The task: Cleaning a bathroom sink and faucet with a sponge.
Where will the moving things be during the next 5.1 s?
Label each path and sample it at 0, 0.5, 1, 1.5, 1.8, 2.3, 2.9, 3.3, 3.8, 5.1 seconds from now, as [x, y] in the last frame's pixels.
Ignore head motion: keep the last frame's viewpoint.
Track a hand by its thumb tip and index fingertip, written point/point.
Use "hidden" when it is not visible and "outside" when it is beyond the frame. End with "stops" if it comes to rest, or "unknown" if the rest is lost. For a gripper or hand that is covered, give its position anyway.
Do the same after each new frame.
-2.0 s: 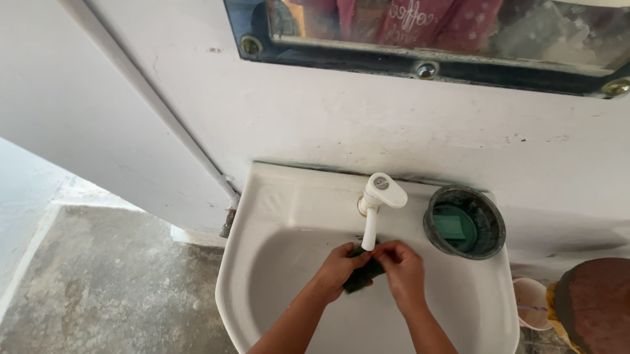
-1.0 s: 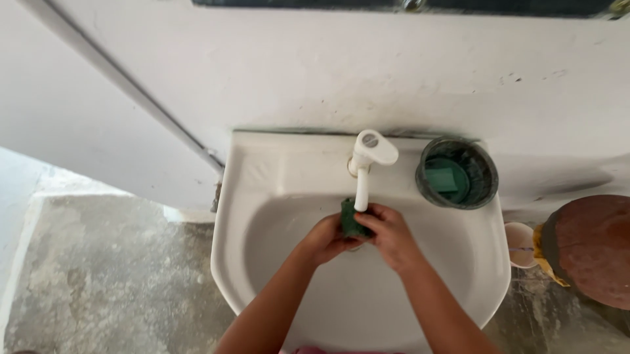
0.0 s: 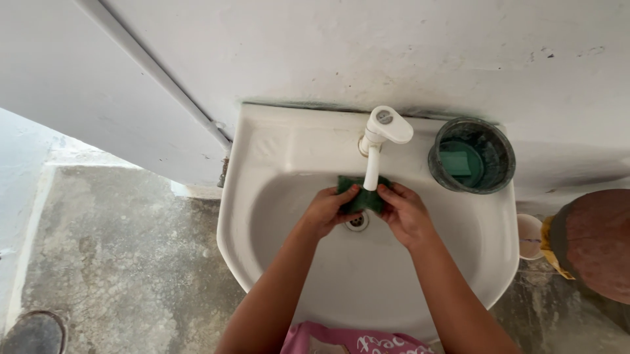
dark green scouring sponge: [362, 196] [351, 196] [363, 205] [365, 199] [361, 203] [374, 203] [392, 203] [419, 184] [462, 139] [469, 150]
left hand: [354, 186]/[358, 193] [360, 192]/[354, 191] [360, 201]/[357, 198] [339, 189]/[331, 183] [333, 180]/[340, 184] [354, 188]/[372, 202] [374, 193]/[387, 198] [396, 186]/[401, 179] [392, 178]/[400, 176] [351, 170]/[363, 177]
right hand: [383, 188]/[377, 184] [362, 191]/[350, 190] [377, 190]/[362, 190] [363, 194]/[356, 183] [358, 194]/[353, 188] [364, 183]/[369, 211] [393, 203]/[387, 178] [430, 188]/[435, 172] [449, 151]/[452, 138] [374, 179]/[363, 173]

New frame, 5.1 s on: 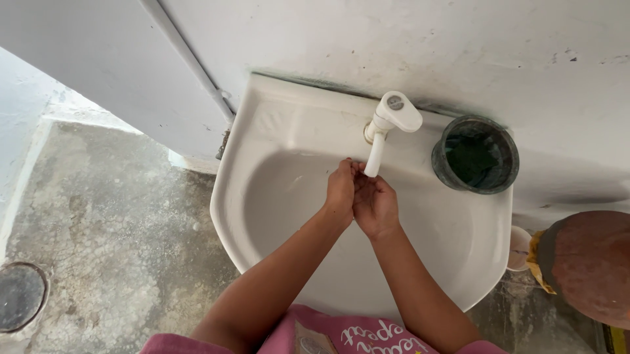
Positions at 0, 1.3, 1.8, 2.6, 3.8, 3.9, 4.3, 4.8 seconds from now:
left hand: [348, 162]/[360, 171] [387, 151]/[379, 150] [396, 140]/[378, 143] [359, 142]/[373, 166] [334, 175]/[348, 176] [345, 181]/[357, 182] [350, 163]/[359, 172] [341, 165]/[357, 177]
right hand: [370, 175]/[360, 167] [385, 189]/[380, 183] [367, 181]/[363, 178] [370, 180]/[365, 176] [372, 166]/[353, 146] [388, 162]/[369, 141] [380, 178]/[368, 171] [364, 178]/[355, 168]

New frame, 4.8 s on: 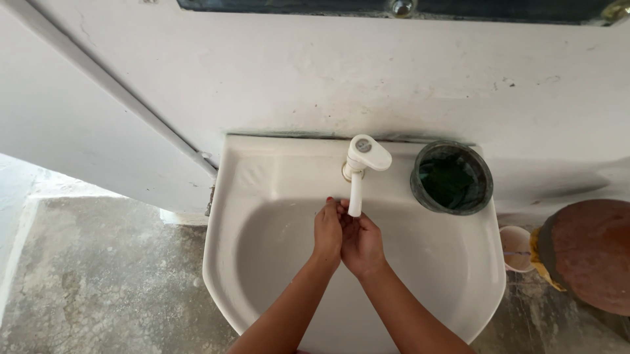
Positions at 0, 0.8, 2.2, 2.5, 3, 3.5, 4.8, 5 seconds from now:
white faucet lever handle: [370, 152] [370, 152] [359, 150] [362, 145] [359, 142] [361, 148] [363, 142] [363, 142]
left hand: [329, 202]/[348, 212] [324, 206]/[340, 212] [328, 155]/[343, 143] [324, 170]/[338, 160] [328, 191]/[325, 192] [374, 166]/[349, 130] [369, 125]/[376, 139] [353, 133]/[367, 139]
right hand: [354, 212]/[344, 204] [349, 218]/[338, 211] [373, 171]/[368, 175] [367, 155]/[376, 162] [352, 201]/[338, 198] [346, 201]/[336, 198] [408, 161]/[387, 145] [383, 201]/[373, 199]

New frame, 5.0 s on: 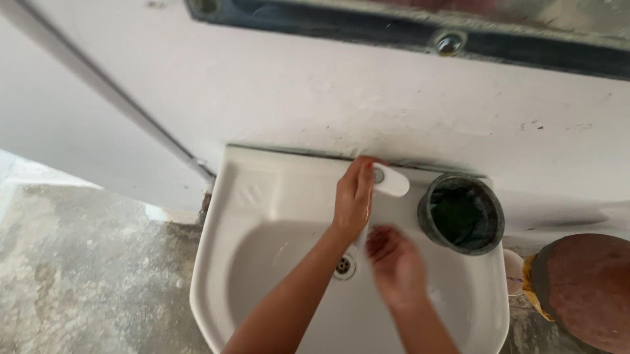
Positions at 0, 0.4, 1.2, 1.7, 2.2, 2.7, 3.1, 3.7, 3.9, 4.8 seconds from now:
left hand: [373, 163]/[385, 169] [362, 177]/[367, 169] [357, 162]/[374, 180] [362, 175]/[378, 174] [343, 208]/[348, 186] [330, 208]/[325, 183] [354, 210]/[344, 173] [325, 221]/[315, 189] [326, 224]/[321, 193] [339, 178]/[278, 158]
right hand: [394, 233]/[384, 229] [355, 239]/[347, 236] [414, 207]/[387, 184] [381, 245]/[376, 248] [358, 233]/[350, 233] [354, 236]/[347, 234] [357, 237]/[338, 213] [359, 224]/[355, 224] [354, 233]/[348, 230] [361, 240]/[348, 232]

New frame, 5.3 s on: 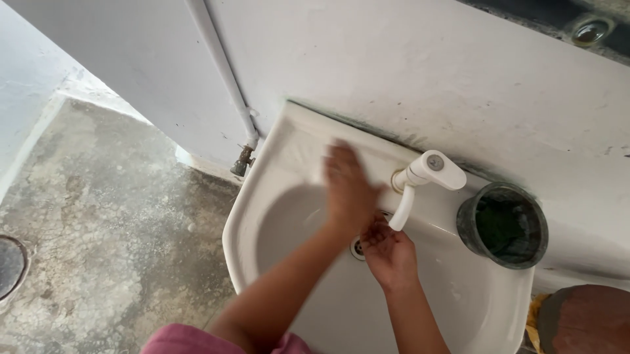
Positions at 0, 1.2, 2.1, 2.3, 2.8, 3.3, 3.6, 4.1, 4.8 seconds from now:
left hand: [385, 185]/[349, 146] [381, 180]/[372, 135] [356, 191]/[320, 140] [341, 180]/[324, 136] [350, 206]/[314, 158] [339, 181]/[315, 135] [338, 178]/[330, 140] [345, 183]/[312, 140] [344, 192]/[327, 144]
right hand: [390, 226]/[379, 214] [403, 211]/[384, 193] [370, 213]/[360, 204] [369, 188]/[344, 173] [392, 225]/[383, 218] [390, 177]/[380, 175] [361, 162]/[345, 158] [403, 222]/[398, 216] [363, 173]/[342, 157]

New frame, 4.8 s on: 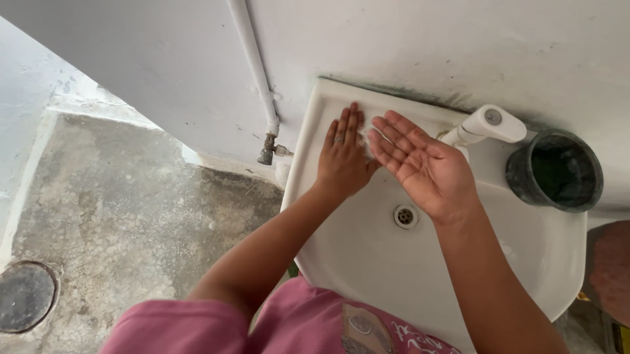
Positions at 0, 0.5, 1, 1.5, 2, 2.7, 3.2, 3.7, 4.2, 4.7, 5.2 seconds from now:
left hand: [380, 158]/[358, 112] [379, 147]/[334, 109] [348, 180]/[319, 143] [344, 198]/[334, 163] [343, 195]/[328, 156] [342, 199]/[339, 160] [330, 200]/[324, 157] [330, 199]/[323, 153] [322, 210]/[318, 165] [321, 218]/[312, 169] [322, 220]/[319, 173]
right hand: [415, 128]/[388, 117] [438, 185]/[430, 179] [400, 162]/[395, 161] [418, 175]/[401, 173] [439, 164]/[437, 157] [442, 186]/[437, 179] [443, 185]/[442, 178] [387, 195]/[370, 188] [436, 176]/[435, 166] [439, 170]/[436, 162] [444, 179]/[443, 174]

